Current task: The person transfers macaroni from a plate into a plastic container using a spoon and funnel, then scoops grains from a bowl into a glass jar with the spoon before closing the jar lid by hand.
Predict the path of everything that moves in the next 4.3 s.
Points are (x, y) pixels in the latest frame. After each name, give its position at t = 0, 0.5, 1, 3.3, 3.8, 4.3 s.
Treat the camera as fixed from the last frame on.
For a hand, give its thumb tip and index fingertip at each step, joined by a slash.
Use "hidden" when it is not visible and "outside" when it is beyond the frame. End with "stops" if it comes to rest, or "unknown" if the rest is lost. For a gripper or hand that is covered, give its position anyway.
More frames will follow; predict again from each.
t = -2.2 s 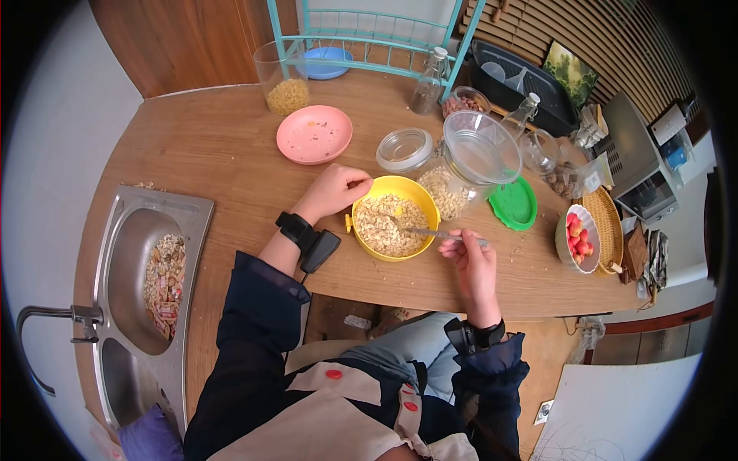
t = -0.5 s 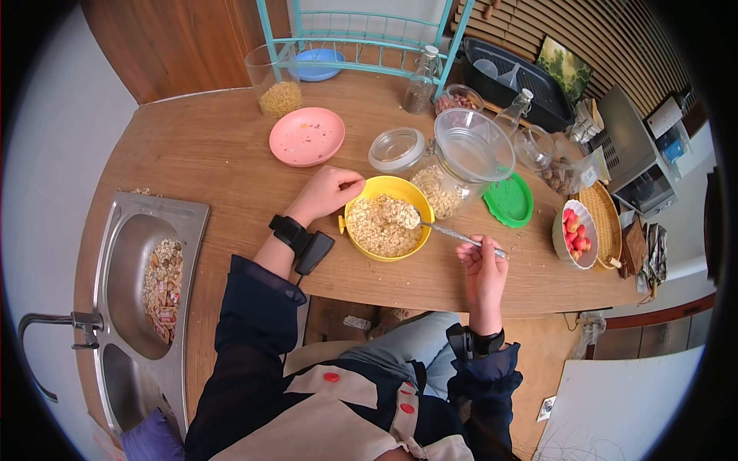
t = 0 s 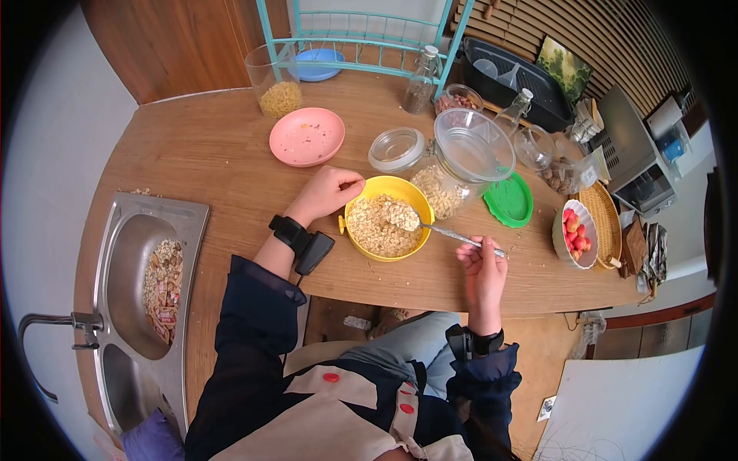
metal spoon: (445, 232) (452, 216) (517, 154) (531, 162) stops
right hand: (490, 239)/(474, 238) (515, 222)/(496, 223) (578, 182)/(559, 174) (574, 193)/(560, 182) unknown

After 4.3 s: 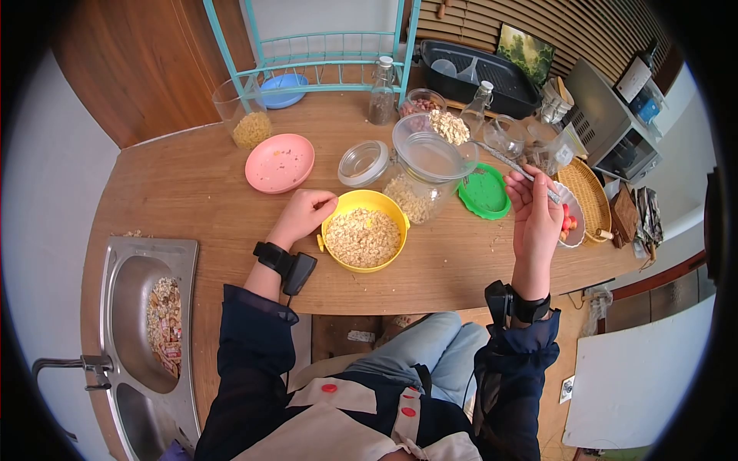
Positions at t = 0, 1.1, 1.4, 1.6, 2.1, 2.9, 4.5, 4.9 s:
metal spoon: (494, 152) (495, 153) (494, 153) (493, 154) (492, 160) hidden (482, 171) (481, 171)
left hand: (336, 202)/(336, 202) (336, 202)/(335, 202) (336, 202)/(335, 203) (336, 202)/(334, 202) (366, 181)/(360, 166) (419, 170)/(409, 162) stops

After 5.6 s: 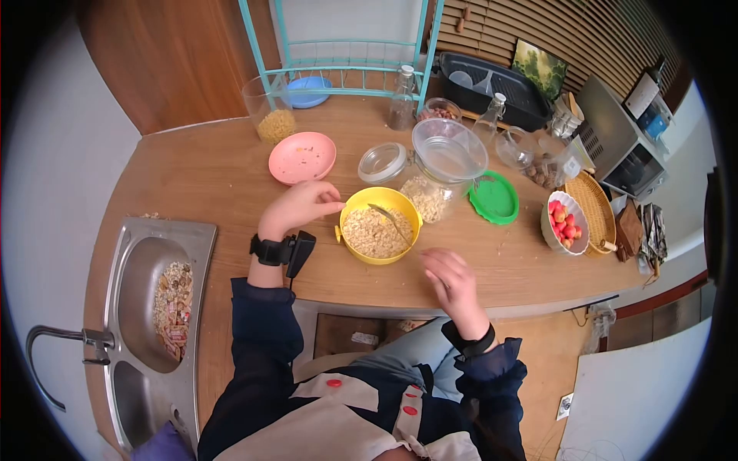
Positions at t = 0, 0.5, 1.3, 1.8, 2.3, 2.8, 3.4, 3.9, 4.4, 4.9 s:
metal spoon: (401, 233) (390, 233) (409, 245) (419, 243) (413, 241) (422, 238) (429, 238) (429, 237) (448, 199) (493, 152)
right hand: (425, 271)/(424, 259) (415, 263)/(412, 252) (425, 271)/(425, 262) (444, 252)/(435, 252) (448, 242)/(433, 244) (463, 241)/(448, 241) (469, 242)/(456, 242) (472, 240)/(458, 240) (507, 201)/(489, 200) (543, 168)/(525, 163)

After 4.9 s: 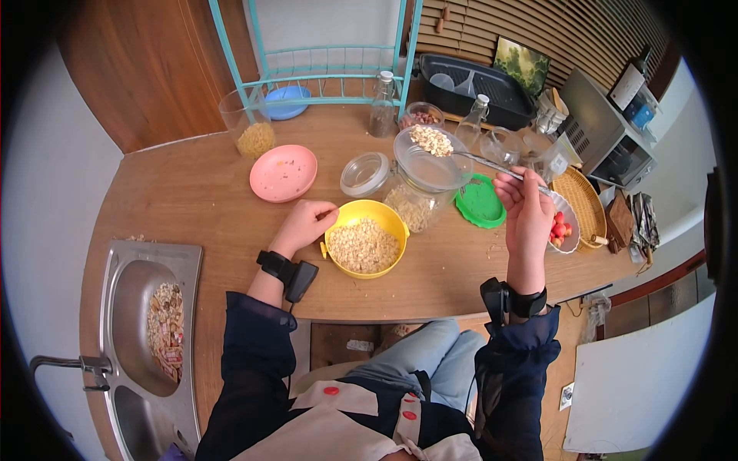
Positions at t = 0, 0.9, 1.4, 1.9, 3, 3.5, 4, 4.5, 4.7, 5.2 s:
metal spoon: (479, 159) (493, 173) (487, 171) (482, 172) (479, 181) (478, 182) (472, 182) (478, 263) (442, 278) (418, 268)
left hand: (337, 213)/(336, 215) (419, 184)/(412, 171) (416, 174)/(405, 166) (420, 183)/(408, 175) (424, 185)/(407, 177) unknown
right hand: (531, 172)/(512, 169) (537, 193)/(522, 186) (536, 192)/(520, 184) (525, 193)/(510, 184) (523, 204)/(507, 195) (515, 208)/(503, 198) (501, 218)/(492, 205) (507, 299)/(497, 289) (492, 296)/(476, 291) (454, 294)/(443, 287)

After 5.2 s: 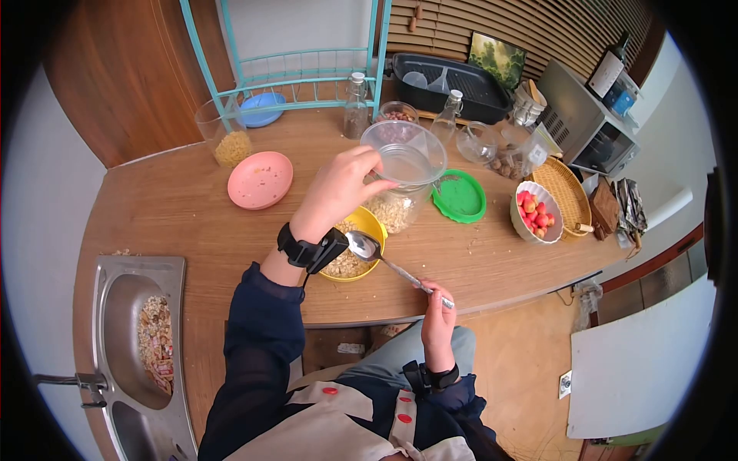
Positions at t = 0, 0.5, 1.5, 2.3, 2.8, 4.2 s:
metal spoon: (397, 267) (396, 269) (356, 249) (390, 255) (375, 255) (396, 249)
left hand: (391, 184)/(374, 172) (394, 184)/(374, 172) (320, 220)/(318, 221) stops
right hand: (436, 291)/(424, 285) (434, 291)/(423, 283) (385, 274)/(381, 265) (419, 258)/(411, 259) (412, 247)/(397, 252) (442, 248)/(426, 249)

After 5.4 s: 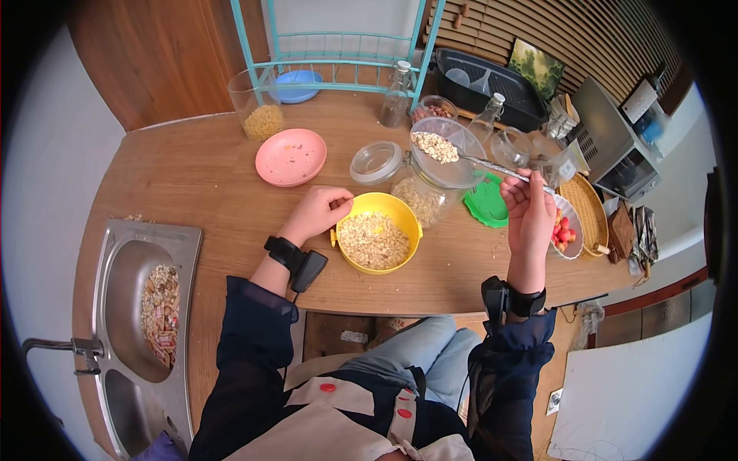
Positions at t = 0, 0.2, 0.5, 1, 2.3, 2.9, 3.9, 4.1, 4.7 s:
metal spoon: (482, 163) (489, 159) (501, 157) (506, 161) (507, 161) (506, 167) (508, 173) (515, 173) (399, 253)
left hand: (352, 204)/(351, 202) (352, 203)/(351, 202) (352, 203)/(351, 202) (350, 202)/(349, 200) (389, 185)/(391, 172) (427, 183)/(429, 172) (428, 173)/(424, 164) (432, 177)/(429, 163) (343, 210)/(335, 210)
right hand: (538, 175)/(520, 171) (542, 174)/(524, 169) (550, 177)/(532, 170) (548, 180)/(532, 174) (547, 181)/(531, 173) (549, 189)/(534, 180) (546, 197)/(530, 185) (543, 207)/(533, 191) (417, 294)/(415, 279)

